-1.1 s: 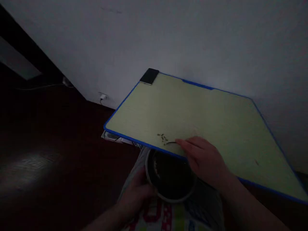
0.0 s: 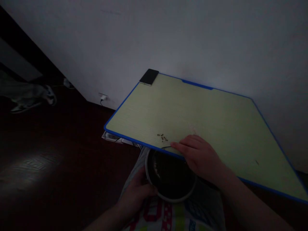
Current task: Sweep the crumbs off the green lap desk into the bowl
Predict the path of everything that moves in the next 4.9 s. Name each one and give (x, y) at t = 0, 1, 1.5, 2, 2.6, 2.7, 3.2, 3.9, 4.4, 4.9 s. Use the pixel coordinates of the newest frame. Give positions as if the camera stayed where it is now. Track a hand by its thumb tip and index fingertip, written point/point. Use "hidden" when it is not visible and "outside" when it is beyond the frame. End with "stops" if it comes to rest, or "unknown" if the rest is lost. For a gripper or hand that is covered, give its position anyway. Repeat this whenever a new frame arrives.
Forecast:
metal fork: (173, 146) (179, 138) (181, 143) (180, 138) (187, 137) (186, 137) (188, 133) (183, 142) (190, 138) (192, 128)
right hand: (184, 146)/(170, 146) (189, 142)/(176, 137) (189, 148)/(176, 142) (186, 146)/(174, 138) (193, 143)/(184, 136) (193, 143)/(182, 136) (198, 138)/(185, 131) (194, 147)/(180, 142) (196, 145)/(186, 137) (197, 134)/(187, 126)

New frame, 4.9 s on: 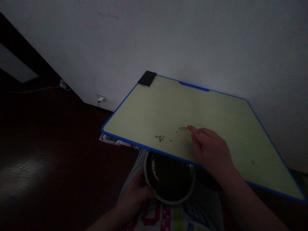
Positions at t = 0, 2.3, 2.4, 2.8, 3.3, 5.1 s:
metal fork: (189, 129) (181, 142) (181, 142) (178, 138) (176, 149) (173, 141)
right hand: (194, 135)/(185, 127) (192, 147)/(178, 142) (192, 147)/(178, 141) (188, 142)/(176, 139) (188, 151)/(174, 148) (179, 147)/(169, 142)

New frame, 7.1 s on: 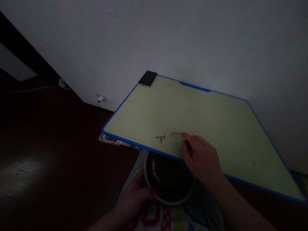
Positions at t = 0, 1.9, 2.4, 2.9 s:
metal fork: (182, 135) (204, 117) (183, 121) (194, 126)
right hand: (184, 141)/(178, 134) (205, 121)/(200, 119) (187, 120)/(181, 124) (197, 124)/(192, 128)

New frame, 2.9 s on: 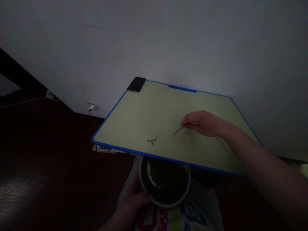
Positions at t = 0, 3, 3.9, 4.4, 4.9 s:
metal fork: (183, 126) (166, 144) (175, 138) (167, 137) (166, 142)
right hand: (185, 124)/(181, 128) (170, 148)/(161, 148) (177, 142)/(170, 140) (172, 138)/(163, 138) (172, 143)/(163, 143)

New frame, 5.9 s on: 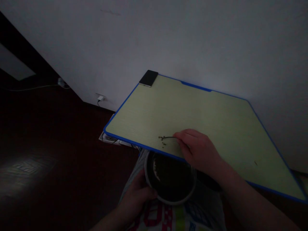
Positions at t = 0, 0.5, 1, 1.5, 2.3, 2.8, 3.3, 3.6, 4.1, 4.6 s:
dark bowl with light rim: (170, 177) (170, 177) (171, 176) (171, 177) (171, 177) (166, 171) stops
metal fork: (175, 137) (175, 141) (174, 141) (176, 141) (174, 141) (173, 149) (176, 149) (177, 151) (166, 141) (184, 136)
left hand: (157, 195)/(159, 167) (156, 194)/(158, 168) (157, 194)/(158, 168) (157, 194)/(159, 167) (157, 195)/(159, 168) (157, 191)/(157, 162) (156, 189)/(156, 160) (156, 189)/(157, 161) (156, 190)/(157, 162) (155, 189)/(156, 164)
right hand: (180, 140)/(170, 139) (182, 142)/(171, 142) (180, 143)/(170, 143) (182, 142)/(172, 143) (179, 142)/(170, 143) (181, 149)/(171, 151) (184, 152)/(175, 152) (184, 152)/(174, 152) (173, 146)/(162, 142) (187, 142)/(179, 138)

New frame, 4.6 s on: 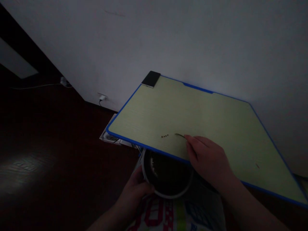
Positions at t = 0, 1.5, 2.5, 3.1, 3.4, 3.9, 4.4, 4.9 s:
metal fork: (186, 137) (177, 137) (176, 132) (175, 133) (174, 137) (177, 133) (173, 132) (174, 137)
right hand: (189, 143)/(181, 139) (184, 142)/(174, 143) (179, 137)/(169, 137) (181, 137)/(170, 132) (182, 142)/(169, 139) (182, 138)/(171, 134) (182, 136)/(168, 132) (183, 140)/(169, 137)

